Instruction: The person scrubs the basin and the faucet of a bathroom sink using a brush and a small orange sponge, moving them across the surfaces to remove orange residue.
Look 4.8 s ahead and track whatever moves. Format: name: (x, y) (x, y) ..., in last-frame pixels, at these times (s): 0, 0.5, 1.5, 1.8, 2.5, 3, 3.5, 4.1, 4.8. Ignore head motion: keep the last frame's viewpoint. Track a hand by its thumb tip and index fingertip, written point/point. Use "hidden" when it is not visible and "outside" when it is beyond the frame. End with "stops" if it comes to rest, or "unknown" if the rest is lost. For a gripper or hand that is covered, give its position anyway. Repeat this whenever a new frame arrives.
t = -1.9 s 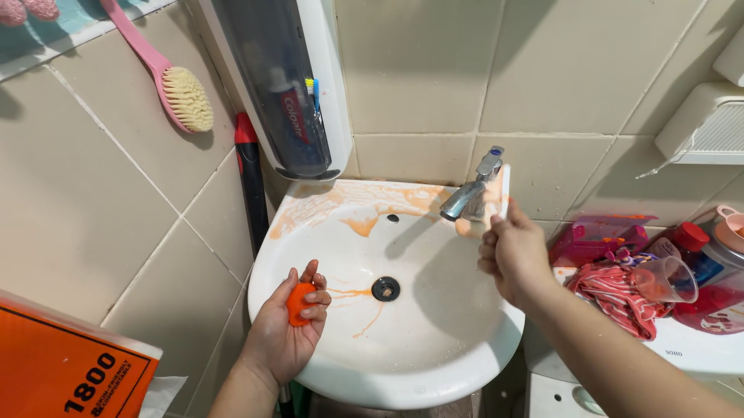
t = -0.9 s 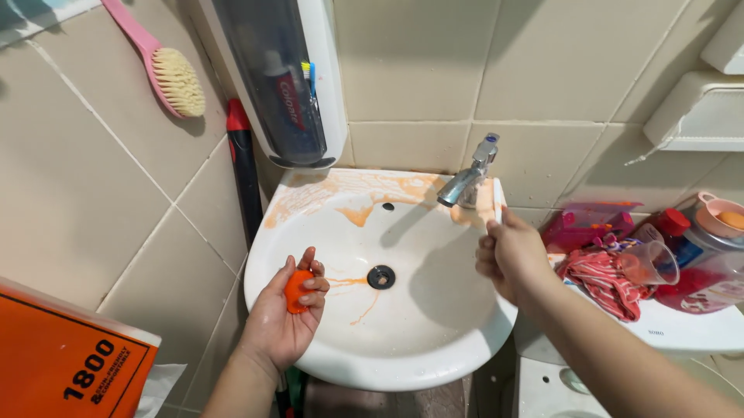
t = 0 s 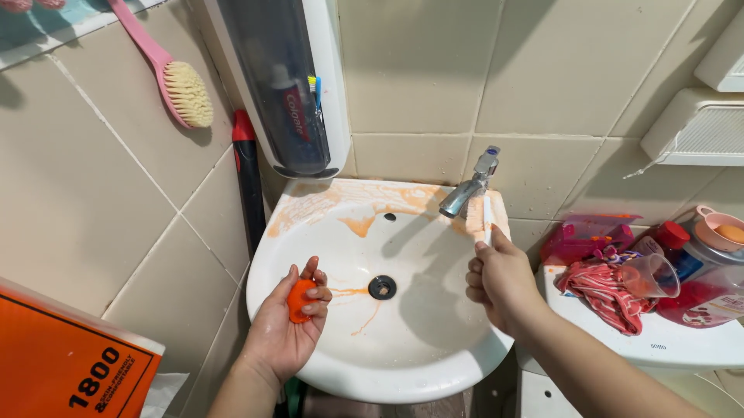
white scrub brush: (486, 230) (494, 212) (503, 193) (506, 209) (504, 188) (509, 195) (512, 205) (496, 213) (501, 226)
right hand: (481, 249)/(493, 228) (484, 224)/(487, 208) (497, 205)/(494, 186) (500, 231)/(496, 207) (499, 202)/(496, 182) (503, 209)/(499, 190) (509, 218)/(507, 199) (491, 232)/(488, 215) (501, 237)/(496, 239)

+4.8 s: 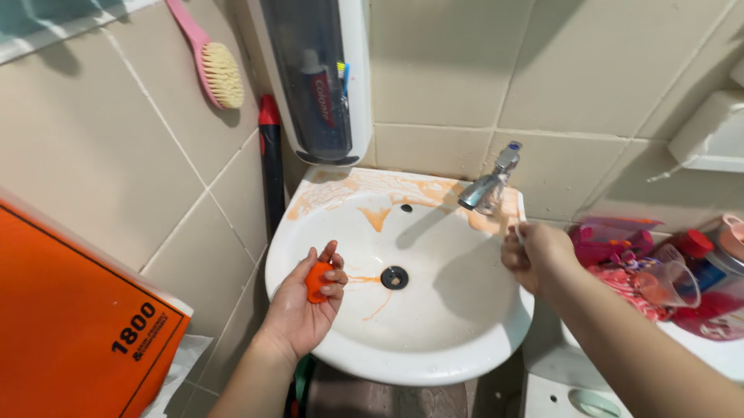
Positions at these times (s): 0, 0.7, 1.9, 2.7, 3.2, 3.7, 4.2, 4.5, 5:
white scrub brush: (520, 219) (499, 210) (502, 217) (522, 208) (542, 223) (508, 209) (499, 206) (485, 207) (498, 203)
left hand: (312, 249)/(333, 247) (309, 247)/(332, 244) (308, 246)/(331, 241) (308, 246)/(331, 243) (306, 247)/(330, 242) (305, 246)/(327, 243) (301, 244)/(323, 239) stops
right hand: (519, 230)/(514, 232) (487, 230)/(492, 228) (490, 235)/(491, 232) (507, 224)/(509, 225) (554, 241)/(531, 264) (524, 227)/(538, 229) (507, 217)/(511, 234) (498, 224)/(500, 238) (509, 224)/(509, 240)

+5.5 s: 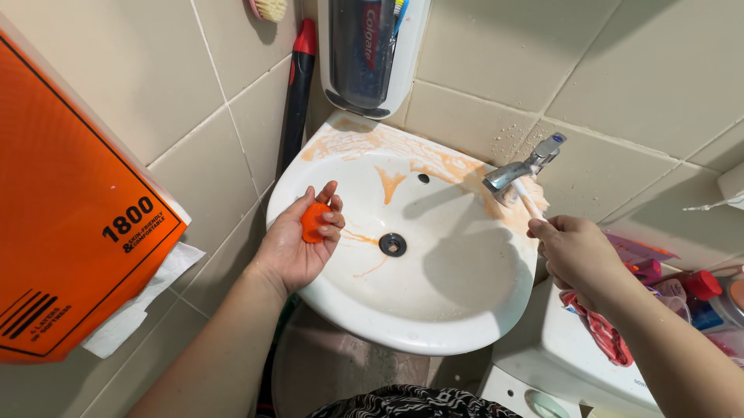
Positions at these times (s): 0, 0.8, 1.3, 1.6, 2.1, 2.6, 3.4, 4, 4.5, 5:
white scrub brush: (529, 203) (500, 201) (514, 215) (493, 194) (496, 191) (487, 190) (495, 204) (498, 183) (503, 191) (512, 191)
right hand: (534, 222)/(529, 239) (505, 219)/(502, 232) (520, 234)/(517, 244) (497, 208)/(499, 223) (497, 205)/(499, 219) (491, 199)/(493, 212) (505, 220)/(506, 235) (497, 197)/(499, 212) (508, 206)/(508, 215) (523, 210)/(530, 218)

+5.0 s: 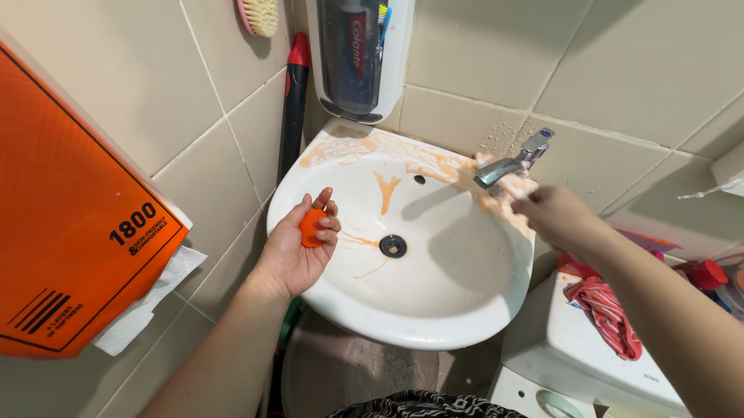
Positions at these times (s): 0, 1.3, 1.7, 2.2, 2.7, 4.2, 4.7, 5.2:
white scrub brush: (506, 187) (493, 197) (558, 225) (552, 179) (552, 181) (523, 162) (514, 153) (577, 194)
right hand: (517, 205)/(525, 213) (500, 209)/(502, 227) (579, 252)/(576, 251) (574, 195)/(573, 193) (576, 197)/(573, 196) (540, 175)/(541, 177) (536, 166)/(538, 165) (576, 207)/(564, 211)

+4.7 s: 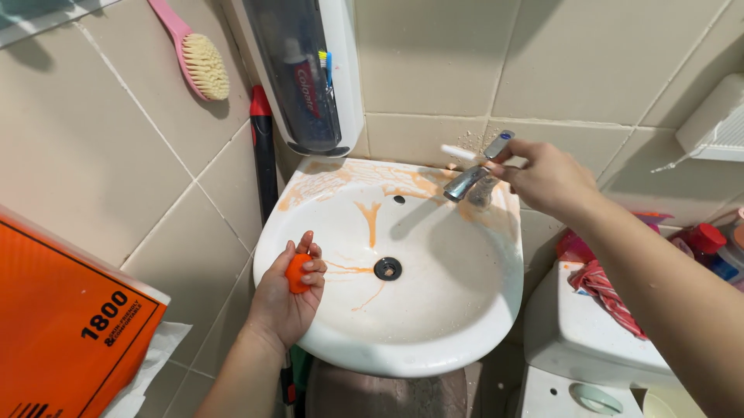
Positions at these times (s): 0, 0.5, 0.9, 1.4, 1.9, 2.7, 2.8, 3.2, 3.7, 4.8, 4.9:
white scrub brush: (477, 159) (543, 190) (502, 188) (513, 184) (531, 187) (528, 159) (537, 167) (532, 168) (536, 174) (521, 160) (537, 146)
right hand: (498, 169)/(502, 167) (545, 202)/(533, 208) (507, 194)/(499, 194) (515, 190)/(508, 191) (530, 196)/(523, 199) (522, 173)/(519, 168) (530, 182)/(528, 180) (522, 178)/(521, 177) (525, 188)/(526, 191) (508, 171)/(508, 174) (521, 163)/(515, 172)

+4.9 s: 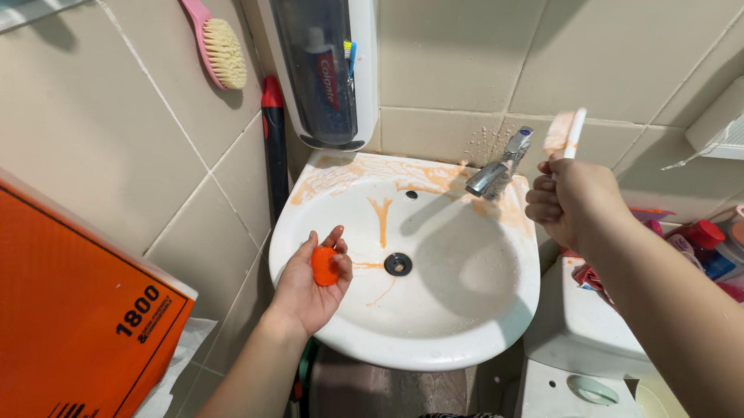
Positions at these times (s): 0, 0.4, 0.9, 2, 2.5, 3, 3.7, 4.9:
white scrub brush: (568, 142) (401, 236) (405, 234) (531, 135) (534, 136) (576, 111) (550, 119) (563, 126)
small orange sponge: (324, 266) (354, 248) (365, 248) (328, 267) stops
left hand: (312, 233)/(340, 232) (337, 218)/(363, 216) (349, 223)/(379, 214) (316, 237)/(342, 232) stops
right hand: (550, 158)/(545, 167) (425, 261)/(422, 287) (423, 266)/(433, 273) (559, 154)/(569, 176) (559, 152)/(573, 170) (581, 137)/(599, 156) (561, 135)/(584, 161) (565, 150)/(579, 174)

